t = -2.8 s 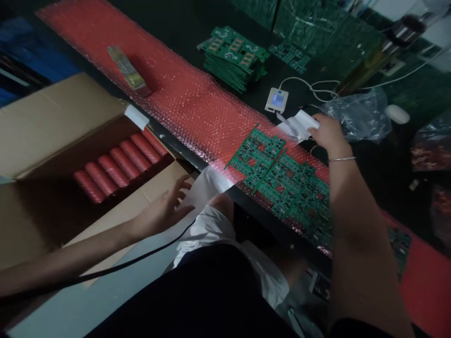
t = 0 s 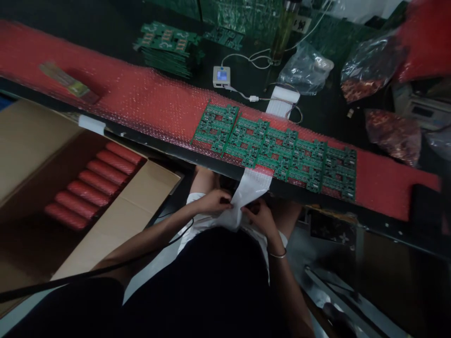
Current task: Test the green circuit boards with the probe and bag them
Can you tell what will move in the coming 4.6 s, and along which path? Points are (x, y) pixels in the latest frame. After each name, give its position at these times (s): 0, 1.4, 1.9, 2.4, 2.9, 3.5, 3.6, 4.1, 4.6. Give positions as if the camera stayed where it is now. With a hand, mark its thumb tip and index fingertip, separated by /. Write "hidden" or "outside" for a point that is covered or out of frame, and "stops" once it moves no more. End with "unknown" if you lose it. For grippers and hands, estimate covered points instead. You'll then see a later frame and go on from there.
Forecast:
test probe with wire lead: (291, 114) (291, 114) (291, 114) (287, 112) (304, 170) (363, 108) outside (370, 146) (388, 135)
left hand: (232, 207)/(227, 206) (236, 190)/(234, 192) (195, 123)/(192, 127) (244, 91)/(244, 92) (275, 61)/(274, 64) (304, 144)/(310, 137) (294, 151)/(298, 148) (291, 180)/(300, 174) (320, 132)/(321, 127)
right hand: (241, 210)/(247, 208) (240, 210)/(238, 205) (238, 213)/(235, 201) (284, 177)/(281, 177) (311, 155)/(304, 160) (406, 92)/(405, 98) outside (382, 142)/(382, 148) (394, 131)/(393, 138)

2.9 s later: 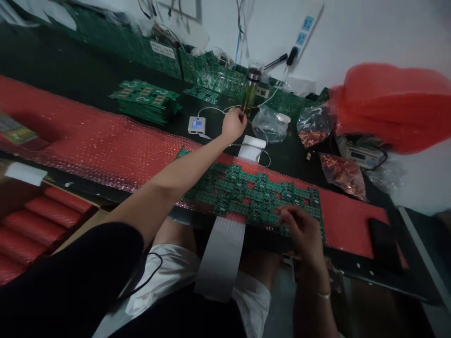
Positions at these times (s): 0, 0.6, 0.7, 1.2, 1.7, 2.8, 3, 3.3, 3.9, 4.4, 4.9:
white label strip: (227, 235) (227, 235) (227, 235) (227, 235) (227, 235) (227, 235) (227, 235) (227, 235) (227, 235) (233, 244) (234, 245)
test probe with wire lead: (280, 210) (319, 155) (380, 158) (332, 184) (343, 174) (319, 182) stops
left hand: (244, 119)/(244, 120) (272, 196)/(277, 188) (264, 202)/(268, 196) (267, 227)/(275, 219) (288, 175)/(288, 169) (239, 239)/(238, 235) (234, 240)/(235, 233) (232, 238)/(233, 231) (233, 239)/(234, 233) (235, 238)/(238, 236) (236, 239)/(237, 243)
right hand: (279, 208)/(275, 210) (341, 153)/(341, 158) (392, 161)/(390, 163) (337, 186)/(339, 190) (344, 176)/(345, 180) (316, 184)/(317, 186) stops

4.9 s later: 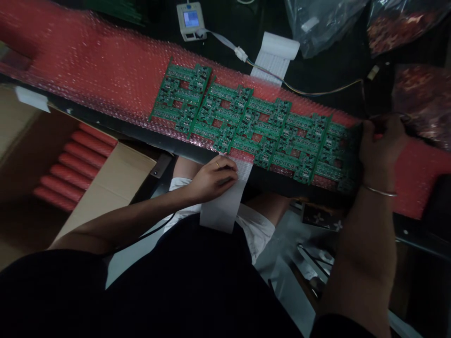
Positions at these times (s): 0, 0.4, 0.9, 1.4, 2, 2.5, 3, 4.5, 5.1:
white label strip: (233, 183) (229, 178) (229, 178) (229, 178) (229, 178) (229, 178) (231, 188) (230, 196) (230, 196)
test probe with wire lead: (368, 122) (381, 121) (387, 120) (388, 121) (369, 164) (365, 165) (360, 163) (376, 165) (379, 161)
left hand: (235, 178)/(236, 182) (336, 133)/(336, 137) (350, 135)/(347, 133) (347, 137)/(353, 136) (342, 153)/(358, 141) (264, 168)/(267, 165) (239, 178)/(243, 177) (340, 176)/(336, 177) (329, 197)/(341, 181)
right hand: (362, 128)/(365, 125) (383, 116)/(377, 123) (389, 114)/(377, 121) (392, 114)/(377, 120) (365, 161)/(362, 166) (353, 164)/(353, 169) (352, 167)/(355, 171) (385, 165)/(370, 164) (386, 161)/(374, 157)

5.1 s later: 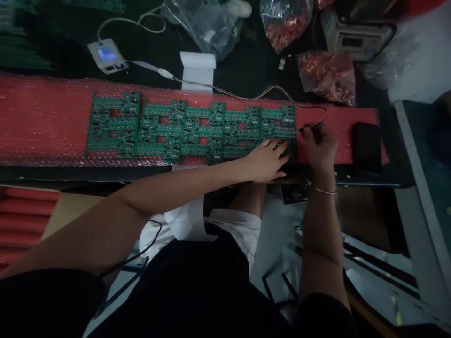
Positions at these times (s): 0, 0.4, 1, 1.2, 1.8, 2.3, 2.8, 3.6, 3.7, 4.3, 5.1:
white label strip: (187, 207) (187, 207) (187, 207) (190, 200) (192, 199) (188, 185) stops
test probe with wire lead: (304, 130) (281, 132) (279, 132) (280, 131) (280, 131) (293, 126) (291, 128) (292, 127) (293, 126) (266, 96) (254, 102)
left hand: (283, 172)/(289, 156) (223, 156)/(230, 149) (194, 182)/(198, 180) (204, 191)/(205, 185) (202, 182)/(207, 183) (229, 143)/(234, 149) (266, 121)/(271, 125) (268, 121)/(272, 124) (268, 122)/(275, 121) (232, 142)/(239, 131) (182, 192)/(189, 178)
right hand: (306, 127)/(302, 128) (277, 135)/(275, 135) (275, 136)/(273, 136) (276, 135)/(275, 132) (277, 136)/(276, 131) (286, 129)/(286, 127) (287, 128)/(285, 127) (288, 128)/(285, 126) (289, 128)/(287, 126) (260, 94)/(261, 95) (245, 105)/(253, 109)

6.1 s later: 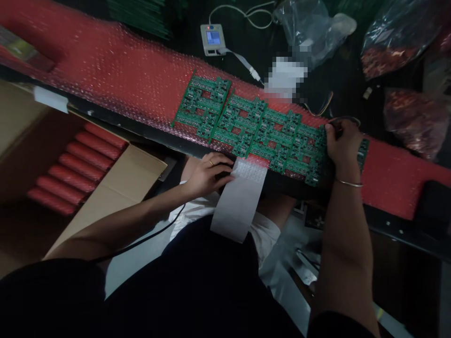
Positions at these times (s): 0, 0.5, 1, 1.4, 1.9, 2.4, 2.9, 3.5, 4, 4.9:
test probe with wire lead: (333, 123) (333, 123) (336, 123) (344, 120) (342, 120) (346, 117) (315, 166) (277, 157) (293, 129) hidden
wide green circuit board panel: (273, 136) (273, 136) (273, 136) (273, 136) (273, 136) (273, 136) (273, 136) (280, 133) (276, 126) (276, 119)
left hand: (233, 176)/(231, 174) (234, 174)/(234, 172) (242, 156)/(242, 158) (314, 130)/(316, 137) (316, 135)/(315, 138) (315, 139)/(322, 125) (222, 153)/(231, 143) (226, 131)/(233, 126) (228, 132)/(233, 117) (246, 120)/(237, 102)
right hand: (328, 128)/(330, 130) (328, 129)/(331, 132) (331, 126)/(331, 128) (341, 120)/(335, 122) (340, 119)/(334, 120) (345, 118)/(338, 120) (296, 171)/(308, 172) (272, 161)/(276, 151) (301, 138)/(289, 129) (325, 132)/(328, 146)

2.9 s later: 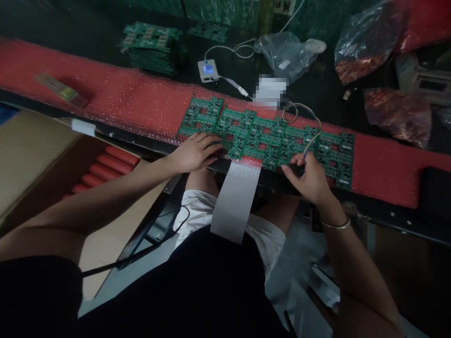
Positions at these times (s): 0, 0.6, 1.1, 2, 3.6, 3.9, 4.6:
test probe with wire lead: (302, 160) (268, 156) (275, 128) hidden hidden hidden (277, 153)
wide green circuit board panel: (264, 140) (267, 136) (266, 133) (266, 127) (254, 103) (259, 117) (266, 131)
left hand: (218, 157)/(226, 149) (219, 138)/(227, 134) (222, 138)/(226, 126) (236, 126)/(227, 113) (245, 125)/(228, 108) (241, 129)/(230, 112) (232, 172)/(242, 156)
right hand: (285, 166)/(297, 166) (264, 160)/(266, 151) (283, 135)/(273, 129) (299, 126)/(302, 136) unknown

